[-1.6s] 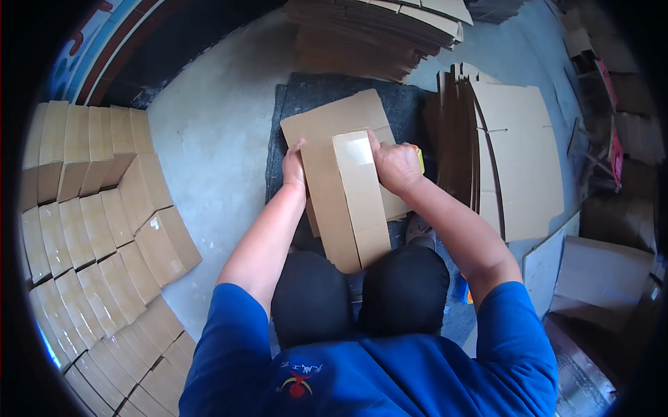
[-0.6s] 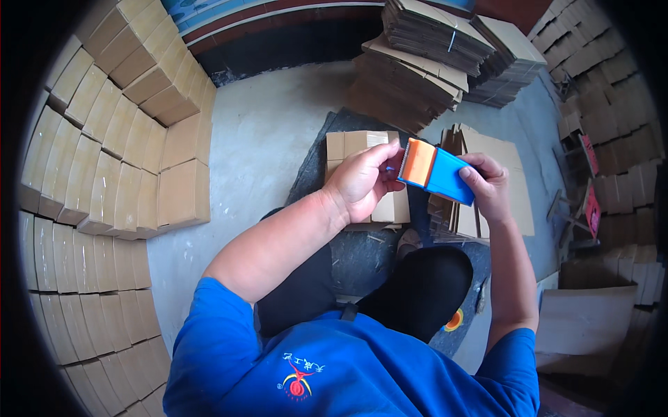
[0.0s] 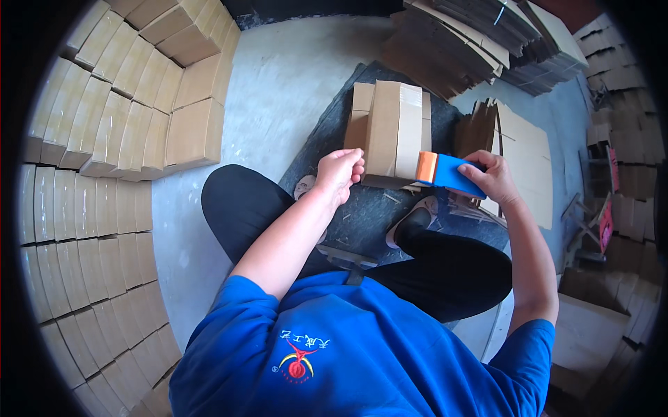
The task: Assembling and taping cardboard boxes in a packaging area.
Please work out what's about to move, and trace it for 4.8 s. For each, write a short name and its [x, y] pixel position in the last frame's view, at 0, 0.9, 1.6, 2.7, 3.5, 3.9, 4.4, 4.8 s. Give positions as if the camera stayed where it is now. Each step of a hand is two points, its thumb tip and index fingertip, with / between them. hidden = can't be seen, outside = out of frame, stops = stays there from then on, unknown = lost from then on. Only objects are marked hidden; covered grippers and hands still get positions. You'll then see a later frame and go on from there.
brown cardboard box: [395, 131] [389, 135] [393, 131] [383, 146] [395, 141] [394, 139] stops
blue and orange tape dispenser: [451, 174] [429, 169] [461, 171] [438, 196] [441, 190] [476, 165] [462, 161] [430, 165]
left hand: [360, 150]/[361, 156] [354, 159]/[347, 160] [402, 181]/[398, 142] [350, 156]/[351, 163] [360, 119]/[344, 129] [365, 126]/[340, 115] [416, 126]/[433, 140] [390, 146]/[392, 147]
right hand: [460, 168]/[463, 165] [438, 164]/[442, 160] [468, 165]/[474, 162] [414, 190]/[411, 179] [439, 186]/[444, 176] [482, 159]/[484, 154] [478, 165]/[477, 155] [443, 158]/[448, 160]

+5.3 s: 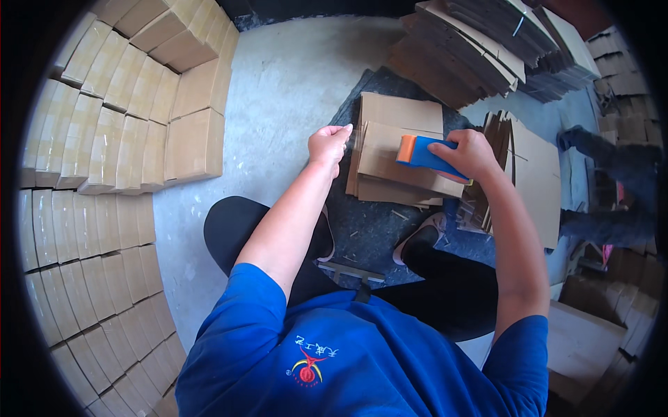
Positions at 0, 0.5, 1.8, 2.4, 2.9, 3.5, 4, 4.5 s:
brown cardboard box: [405, 164] [405, 164] [405, 164] [405, 164] [408, 161] [411, 161] [420, 162] [409, 160]
blue and orange tape dispenser: [431, 155] [424, 160] [422, 163] [418, 158] [418, 158] [476, 175] [485, 180] [485, 180]
left hand: [352, 126]/[347, 132] [352, 137]/[349, 143] [361, 148]/[360, 150] [347, 147]/[345, 150] [385, 140]/[353, 126] [375, 137]/[352, 129] [383, 143]/[370, 118] [457, 190]/[461, 147]
right hand: [434, 149]/[451, 151] [419, 150]/[433, 136] [389, 140]/[406, 121] [415, 162]/[428, 146] [422, 158]/[441, 150] [484, 174]/[492, 175] [493, 180]/[502, 184] [494, 180]/[502, 187]

